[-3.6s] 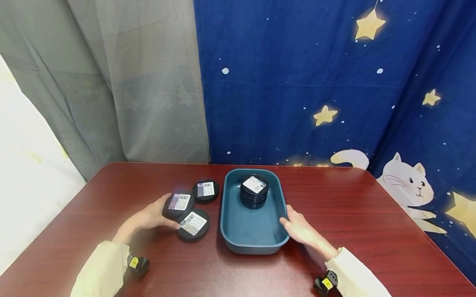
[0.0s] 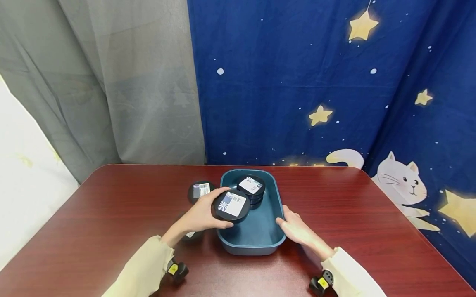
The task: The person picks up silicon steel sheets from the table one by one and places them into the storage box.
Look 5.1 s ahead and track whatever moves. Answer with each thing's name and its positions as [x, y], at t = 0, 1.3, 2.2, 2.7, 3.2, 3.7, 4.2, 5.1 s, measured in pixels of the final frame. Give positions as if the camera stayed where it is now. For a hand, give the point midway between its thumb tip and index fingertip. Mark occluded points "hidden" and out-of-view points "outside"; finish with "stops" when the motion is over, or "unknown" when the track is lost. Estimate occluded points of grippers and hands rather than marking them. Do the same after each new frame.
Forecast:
black round labeled steel disc: [231, 205] [256, 224] [255, 232] stops
left hand: [227, 206] [250, 225] [243, 232] [248, 229] [239, 205] [205, 200] [181, 207] [183, 230]

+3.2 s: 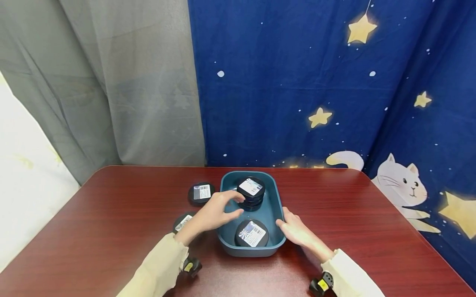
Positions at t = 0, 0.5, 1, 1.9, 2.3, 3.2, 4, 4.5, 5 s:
black round labeled steel disc: [184, 222] [184, 222] [184, 222] [184, 222] [192, 228] [191, 222] [191, 211] [194, 206] [205, 204]
left hand: [239, 206] [205, 201] [181, 208] [183, 231] [184, 232] [181, 223] [185, 212] [190, 207] [201, 205]

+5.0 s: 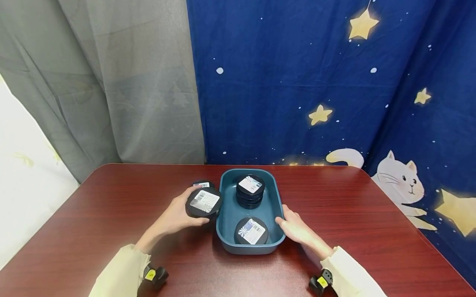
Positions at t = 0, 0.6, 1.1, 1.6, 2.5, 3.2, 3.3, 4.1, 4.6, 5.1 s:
black round labeled steel disc: [204, 202] [225, 204] [240, 211] [246, 220] [252, 226] stops
left hand: [200, 203] [222, 205] [236, 211] [241, 220] [244, 228] [247, 227] [247, 226] [218, 193] [191, 187] [180, 190]

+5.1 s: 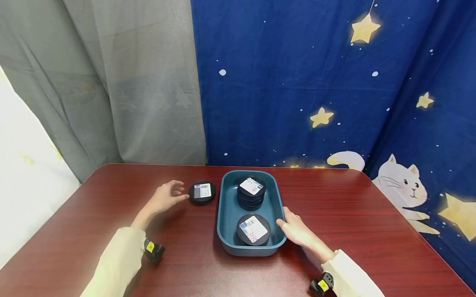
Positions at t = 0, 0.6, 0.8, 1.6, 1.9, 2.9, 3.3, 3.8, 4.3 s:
black round labeled steel disc: [202, 192] [202, 192] [202, 192] [203, 191] [204, 192] [195, 188] [195, 186] [202, 184] [215, 187]
left hand: [181, 191] [182, 197] [185, 197] [196, 194] [197, 195] [187, 189] [187, 187] [197, 186] [209, 188]

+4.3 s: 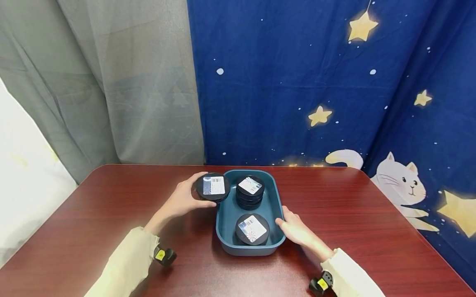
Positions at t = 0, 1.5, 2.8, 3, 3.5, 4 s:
black round labeled steel disc: [213, 186] [236, 203] [247, 216] [248, 219] [250, 221] [252, 224]
left hand: [207, 188] [230, 205] [241, 217] [242, 220] [244, 224] [246, 225]

